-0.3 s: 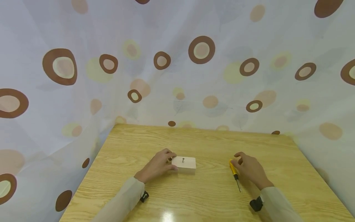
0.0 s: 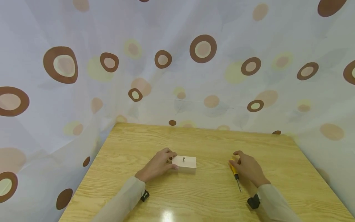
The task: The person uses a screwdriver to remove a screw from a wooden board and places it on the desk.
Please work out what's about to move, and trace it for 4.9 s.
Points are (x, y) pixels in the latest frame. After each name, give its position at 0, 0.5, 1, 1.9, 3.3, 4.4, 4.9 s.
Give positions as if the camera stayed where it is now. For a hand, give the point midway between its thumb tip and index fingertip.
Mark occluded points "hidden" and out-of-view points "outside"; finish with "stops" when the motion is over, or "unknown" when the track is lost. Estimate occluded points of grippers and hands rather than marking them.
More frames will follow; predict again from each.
yellow-handled screwdriver: (235, 172) (235, 172) (237, 172) (236, 165) (215, 151) (196, 145) (190, 144)
right hand: (233, 156) (232, 157) (232, 157) (234, 149) (216, 140) (199, 133) (194, 133)

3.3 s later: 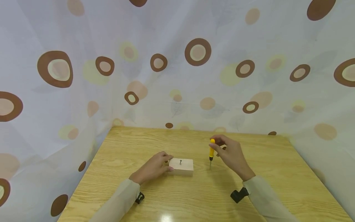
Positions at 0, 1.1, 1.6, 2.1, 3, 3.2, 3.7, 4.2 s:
yellow-handled screwdriver: (211, 153) (192, 147) (187, 146) stops
right hand: (212, 141) (195, 135) (190, 135) (188, 136) (186, 139) stops

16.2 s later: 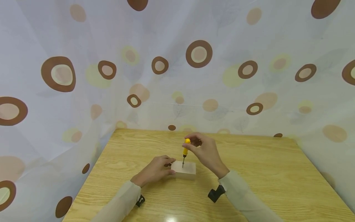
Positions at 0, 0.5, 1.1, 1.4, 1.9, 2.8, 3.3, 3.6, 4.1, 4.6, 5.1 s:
yellow-handled screwdriver: (185, 152) (186, 151) (187, 151) (186, 149) (186, 149) (189, 148) (200, 152) (207, 156) (219, 163) (228, 171) (234, 178)
right hand: (188, 141) (187, 140) (187, 140) (188, 139) (189, 139) (193, 137) (202, 139) (209, 142) (220, 147) (228, 154) (232, 161)

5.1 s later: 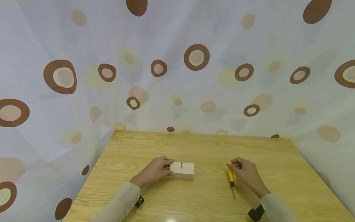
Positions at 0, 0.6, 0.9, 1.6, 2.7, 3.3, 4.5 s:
yellow-handled screwdriver: (231, 178) (234, 181) (235, 181) (236, 181) stops
right hand: (230, 162) (231, 165) (232, 165) (233, 165) (227, 157) (215, 155) (191, 158)

